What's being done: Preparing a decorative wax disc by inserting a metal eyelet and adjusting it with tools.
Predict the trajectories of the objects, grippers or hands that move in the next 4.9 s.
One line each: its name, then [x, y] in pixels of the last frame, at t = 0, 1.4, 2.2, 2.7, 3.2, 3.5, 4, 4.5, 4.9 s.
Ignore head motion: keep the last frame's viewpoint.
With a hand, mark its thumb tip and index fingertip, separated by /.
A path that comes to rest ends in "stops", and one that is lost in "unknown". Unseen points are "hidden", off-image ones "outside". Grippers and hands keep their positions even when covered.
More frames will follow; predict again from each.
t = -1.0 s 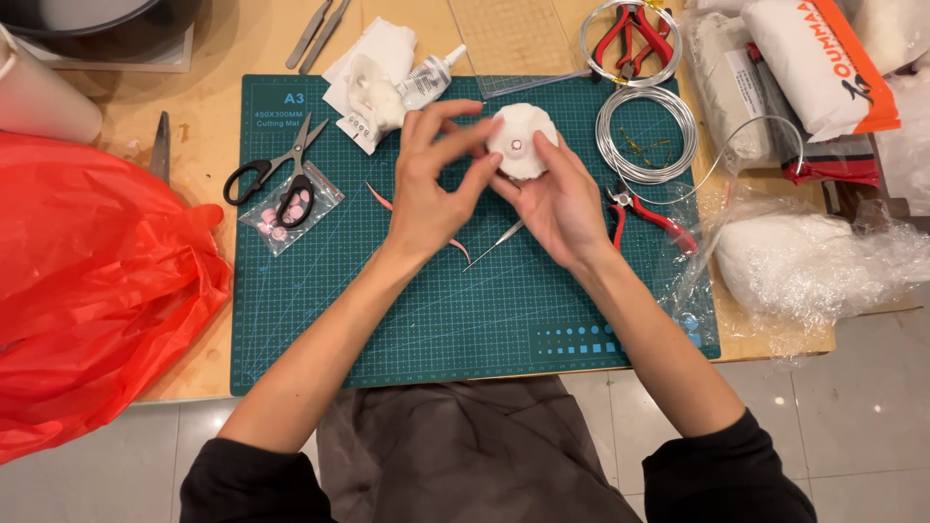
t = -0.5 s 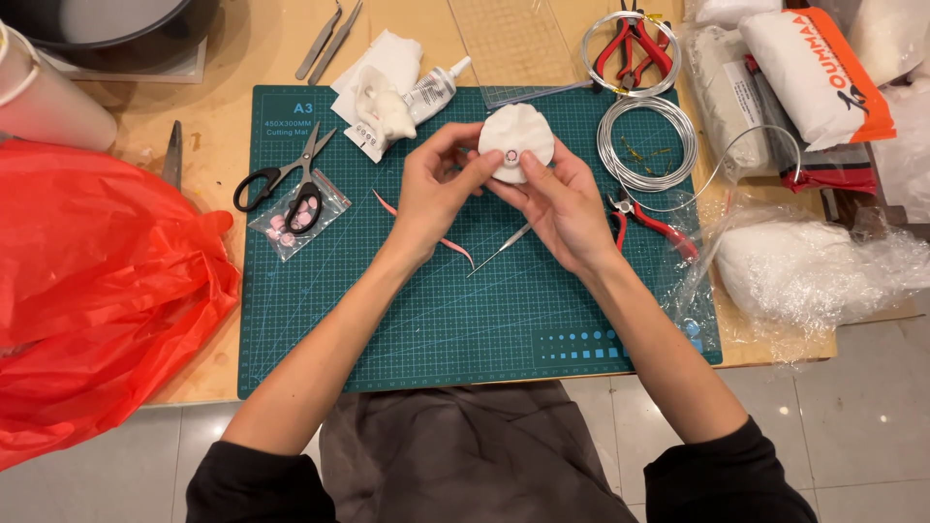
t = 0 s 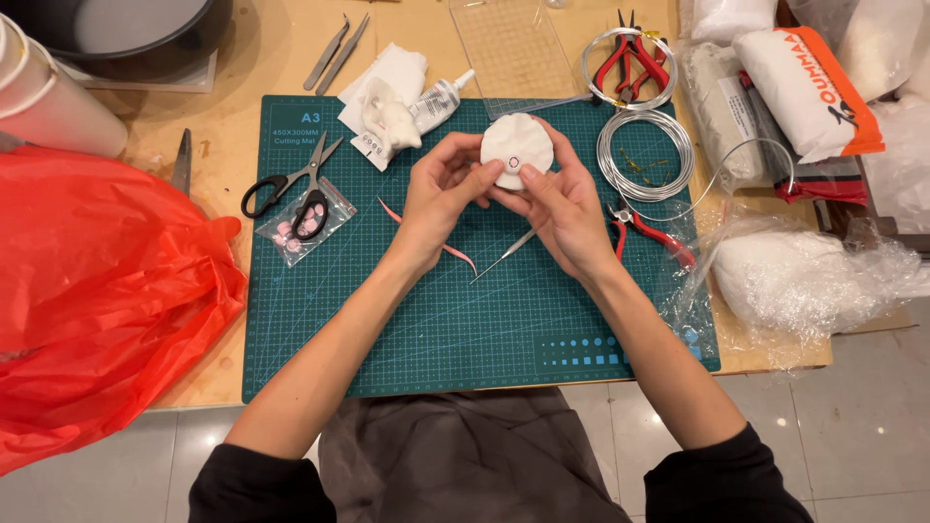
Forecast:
white round disc with pink eyelet: [516, 151] [512, 161] [511, 181] [509, 186] [496, 193] [497, 197] [498, 206] [509, 184] [518, 170]
left hand: [495, 166]/[496, 147] [485, 153]/[492, 165] [494, 163]/[497, 167] [496, 164]/[496, 177] [492, 166]/[495, 177] [483, 155]/[493, 177] [488, 164]/[501, 181] [501, 172]/[508, 165] [502, 179]/[509, 145]
right hand: [528, 167]/[524, 119] [556, 138]/[496, 139] [539, 148]/[492, 142] [531, 153]/[487, 150] [517, 162]/[477, 148] [515, 161]/[471, 153] [512, 167]/[468, 156] [536, 149]/[488, 142] [547, 145]/[512, 127]

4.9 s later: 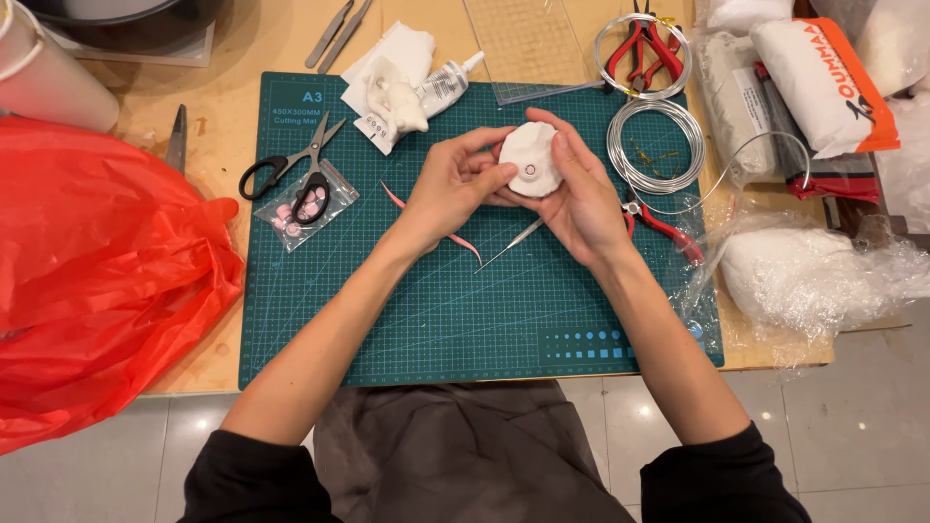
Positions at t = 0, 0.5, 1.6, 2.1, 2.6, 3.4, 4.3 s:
left hand: [515, 168]/[523, 132] [518, 187]/[526, 134] [519, 173]/[520, 126] [521, 181]/[525, 110] [526, 186]/[524, 118] [521, 171]/[517, 127] [505, 151]/[499, 128]
right hand: [564, 133]/[527, 114] [564, 136]/[528, 116] [549, 158]/[533, 102] [549, 163]/[540, 95] [565, 149]/[538, 105] [562, 152]/[534, 116] [539, 157]/[527, 114]

